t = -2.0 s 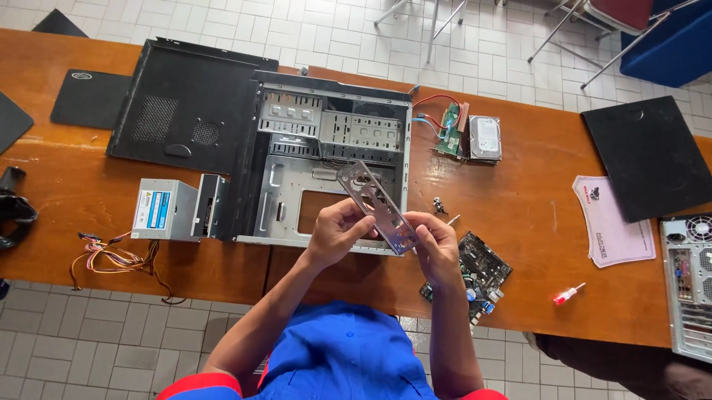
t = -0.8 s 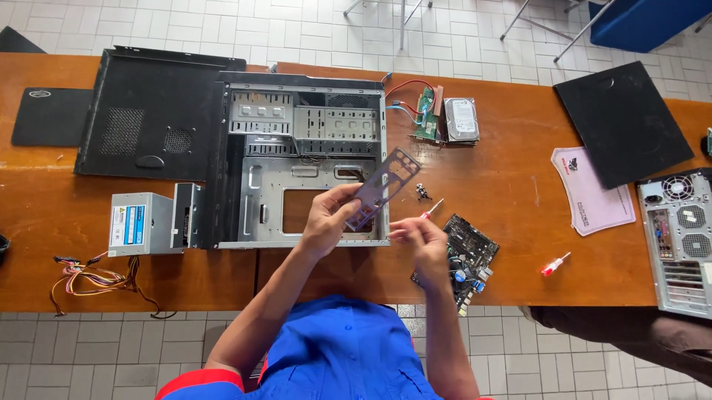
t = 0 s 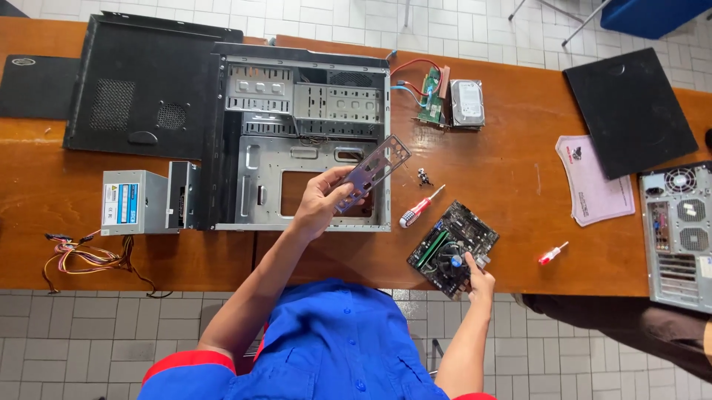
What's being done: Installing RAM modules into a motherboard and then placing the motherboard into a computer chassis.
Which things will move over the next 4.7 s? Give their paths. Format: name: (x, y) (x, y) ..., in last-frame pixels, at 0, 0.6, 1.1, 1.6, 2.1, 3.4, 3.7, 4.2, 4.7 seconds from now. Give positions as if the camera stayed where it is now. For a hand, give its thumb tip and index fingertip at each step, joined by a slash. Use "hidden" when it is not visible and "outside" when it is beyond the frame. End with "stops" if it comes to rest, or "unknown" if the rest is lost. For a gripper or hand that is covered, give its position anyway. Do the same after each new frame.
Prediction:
metal I/O shield plate: (370, 173) (369, 172) (370, 177) (345, 187) (298, 164) (283, 191) (346, 207) (354, 193) (350, 190)
black motherboard with CPU fan and RAM: (453, 249) (450, 259) (455, 263) (462, 201) (395, 182) (378, 194) (379, 179) (374, 170) (372, 167)
left hand: (353, 183)/(358, 168) (352, 185)/(358, 166) (354, 192)/(360, 178) (340, 192)/(350, 191) (301, 176)/(313, 183) (277, 194)/(273, 194) (331, 202)/(327, 201) (335, 186)/(330, 185) (329, 179)/(328, 181)
right hand: (467, 254)/(474, 268) (493, 262)/(466, 269) (482, 276)/(481, 283) (489, 220)/(477, 216) (415, 218)/(412, 212) (459, 179)/(446, 175) (458, 161)/(446, 155) (449, 153)/(435, 146) (447, 151)/(431, 143)

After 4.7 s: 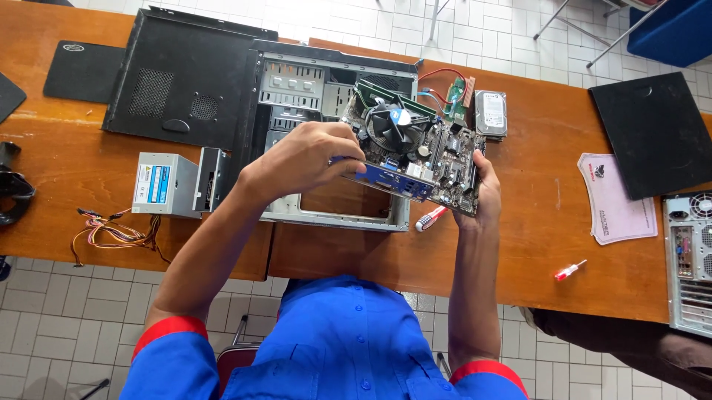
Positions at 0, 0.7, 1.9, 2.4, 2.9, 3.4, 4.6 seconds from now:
metal I/O shield plate: (382, 178) (382, 180) (393, 199) (389, 188) (393, 181) stops
left hand: (363, 165)/(360, 167) (360, 167)/(353, 165) (366, 187)/(353, 182) (366, 177)/(356, 170) (379, 168)/(357, 125) (372, 164)/(356, 153) (368, 150)/(358, 151)
right hand: (475, 151)/(459, 143) (480, 148)/(458, 145) (484, 150)/(462, 144) (484, 147)/(463, 143) (497, 154)/(475, 143) (493, 160)/(472, 149) (490, 161)/(470, 149)

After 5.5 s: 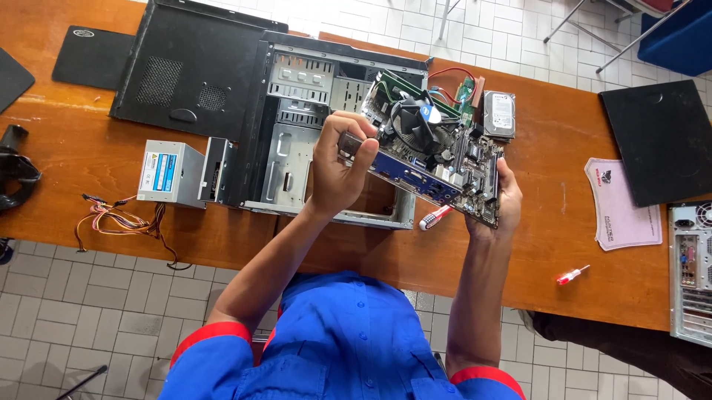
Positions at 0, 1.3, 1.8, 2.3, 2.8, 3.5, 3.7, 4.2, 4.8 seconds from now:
metal I/O shield plate: (398, 172) (335, 194) (339, 200) (347, 211) (347, 210) (343, 208) (342, 207) (342, 204) (342, 198)
black motherboard with CPU fan and RAM: (427, 148) (417, 156) (396, 199) (404, 221) (412, 222) (407, 222) (408, 223) (404, 221) (396, 212)
left hand: (373, 141)/(364, 141) (336, 163)/(356, 164) (328, 164)/(349, 171) (332, 172)/(341, 163) (345, 204)/(353, 166) (344, 195)/(366, 155) (348, 196)/(373, 180) (346, 191)/(369, 176) (332, 165)/(347, 151)
right hand: (500, 158)/(481, 146) (484, 229)/(483, 196) (484, 232)/(455, 185) (441, 229)/(440, 213) (449, 243)/(453, 223) (444, 244)/(449, 223) (443, 244)/(449, 224) (439, 240)/(443, 221) (437, 198)/(431, 190)

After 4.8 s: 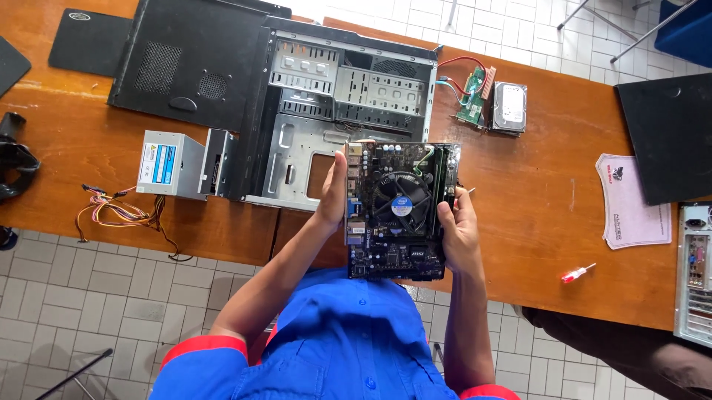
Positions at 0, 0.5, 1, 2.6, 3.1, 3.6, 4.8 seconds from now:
metal I/O shield plate: (345, 194) (349, 190) (354, 200) (288, 175) (289, 174) (294, 173) (317, 179)
black motherboard with CPU fan and RAM: (400, 210) (404, 208) (407, 223) hidden hidden (466, 258) (466, 258)
left hand: (335, 161)/(350, 146) (343, 151)/(352, 139) (363, 171)/(369, 157) (287, 140)/(291, 146) (282, 136)/(291, 146) (275, 145)/(284, 153) (269, 211)/(268, 215)
right hand: (443, 198)/(437, 189) (446, 197)/(442, 191) (446, 212)/(442, 204) unknown

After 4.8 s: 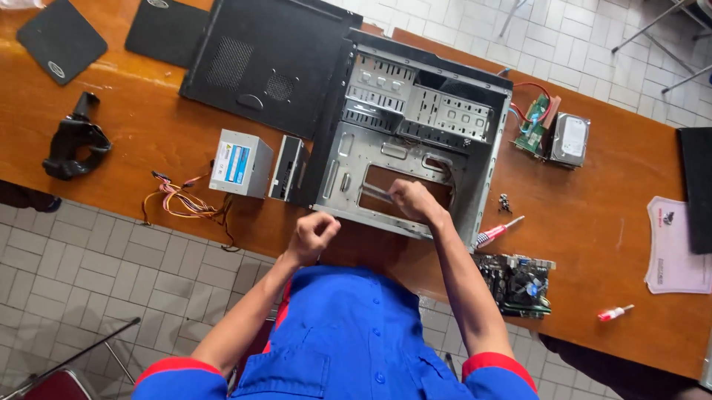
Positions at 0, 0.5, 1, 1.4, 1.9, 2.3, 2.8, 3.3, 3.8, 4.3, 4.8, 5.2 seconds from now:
metal I/O shield plate: (379, 193) (354, 213) (353, 212) (359, 214) (366, 215) stops
left hand: (339, 224)/(338, 227) (346, 220)/(343, 207) stops
right hand: (392, 197)/(388, 194) (373, 212)/(371, 212) (369, 215)/(365, 215) (382, 215)/(381, 213) (393, 223)/(390, 220) (388, 224)/(385, 219) (393, 224)/(389, 223) (392, 224)/(386, 222) (393, 226)/(393, 223) (394, 219)/(400, 224) stops

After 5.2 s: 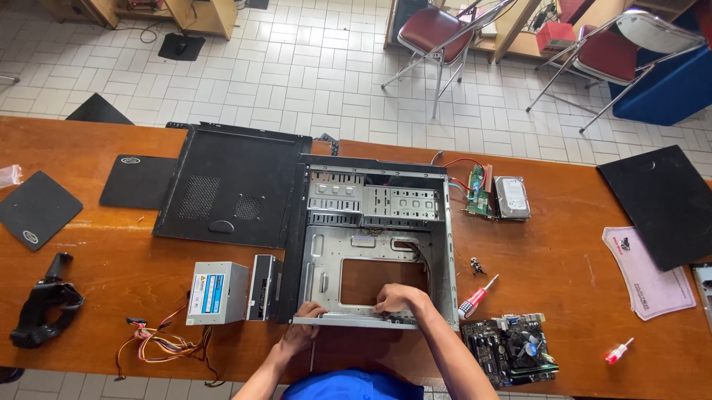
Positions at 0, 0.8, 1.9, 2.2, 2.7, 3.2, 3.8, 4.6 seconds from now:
left hand: (320, 320)/(328, 311) (323, 316)/(327, 311) (321, 317)/(328, 307) (325, 313)/(328, 311) (331, 313)/(335, 313) (330, 313)/(334, 314) (336, 322)/(331, 312) (396, 307)/(381, 316)
right hand: (375, 310)/(386, 314) (389, 332)/(375, 315) (379, 334)/(366, 305) (382, 335)/(366, 308) (381, 333)/(367, 310) (381, 334)/(366, 306) (379, 330)/(372, 305) (417, 332)/(407, 318)

